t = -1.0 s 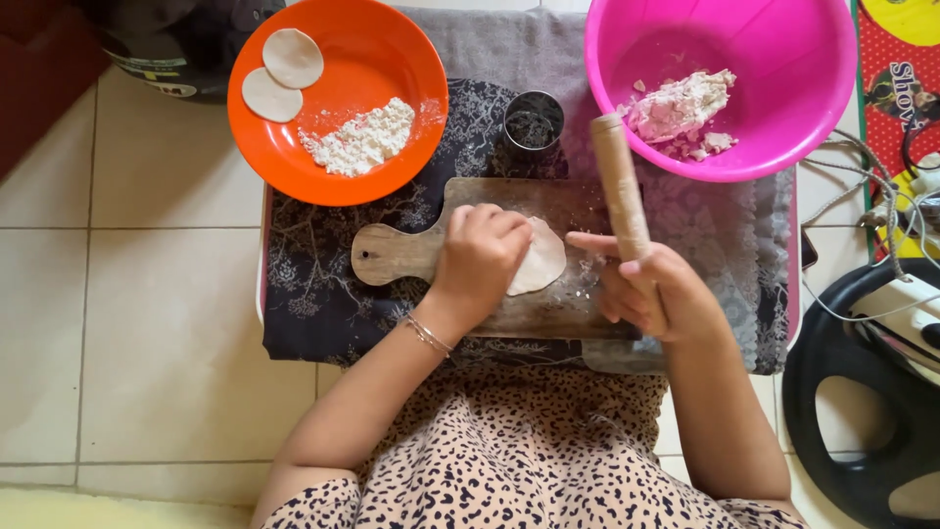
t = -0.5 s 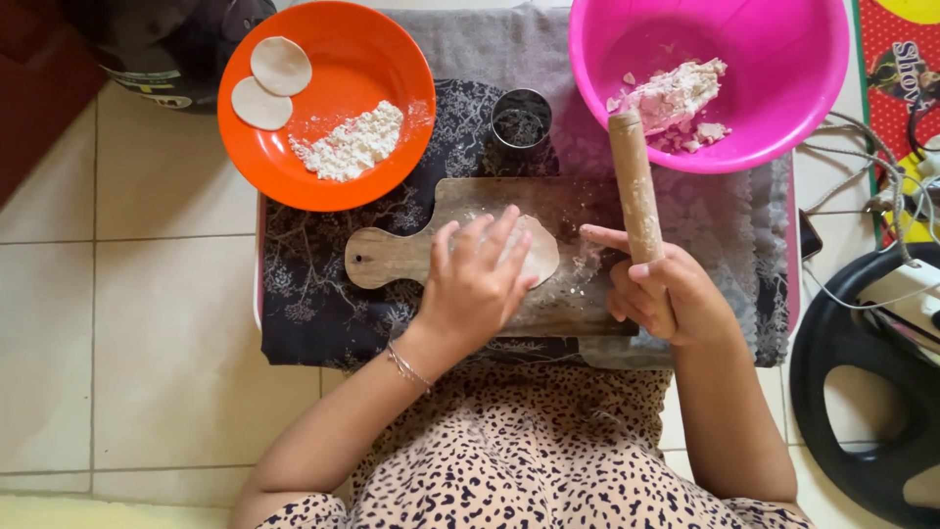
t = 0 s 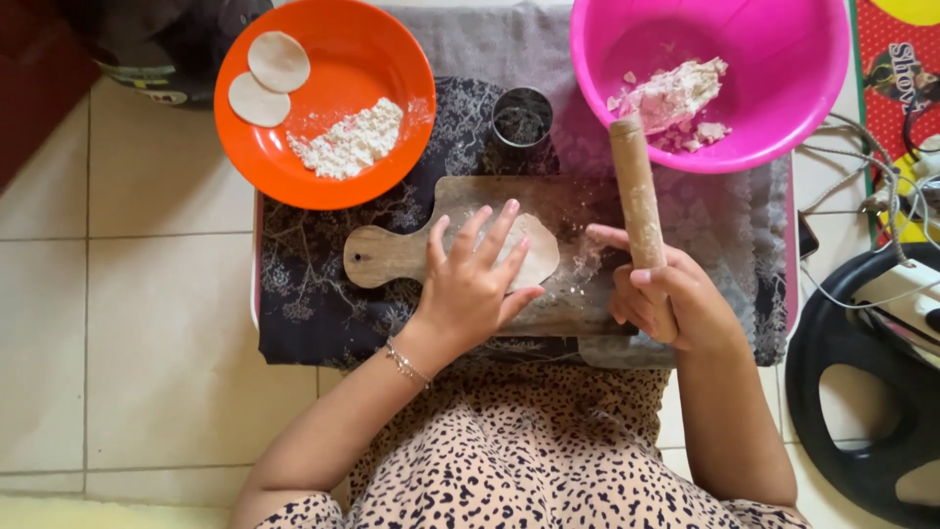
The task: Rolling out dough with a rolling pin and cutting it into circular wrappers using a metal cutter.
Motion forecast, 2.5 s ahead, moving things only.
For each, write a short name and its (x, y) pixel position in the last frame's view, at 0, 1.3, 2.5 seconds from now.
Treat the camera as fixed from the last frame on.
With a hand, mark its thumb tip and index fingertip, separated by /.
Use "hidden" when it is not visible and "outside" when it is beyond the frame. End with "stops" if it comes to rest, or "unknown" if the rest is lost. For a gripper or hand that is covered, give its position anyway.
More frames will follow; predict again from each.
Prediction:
wooden rolling pin: (643, 231) (519, 249) (518, 252)
left hand: (544, 289)/(523, 243) (508, 317)/(475, 236) (504, 337)/(472, 237)
right hand: (639, 278)/(599, 226) (548, 251)/(560, 188) (553, 264)/(567, 198)

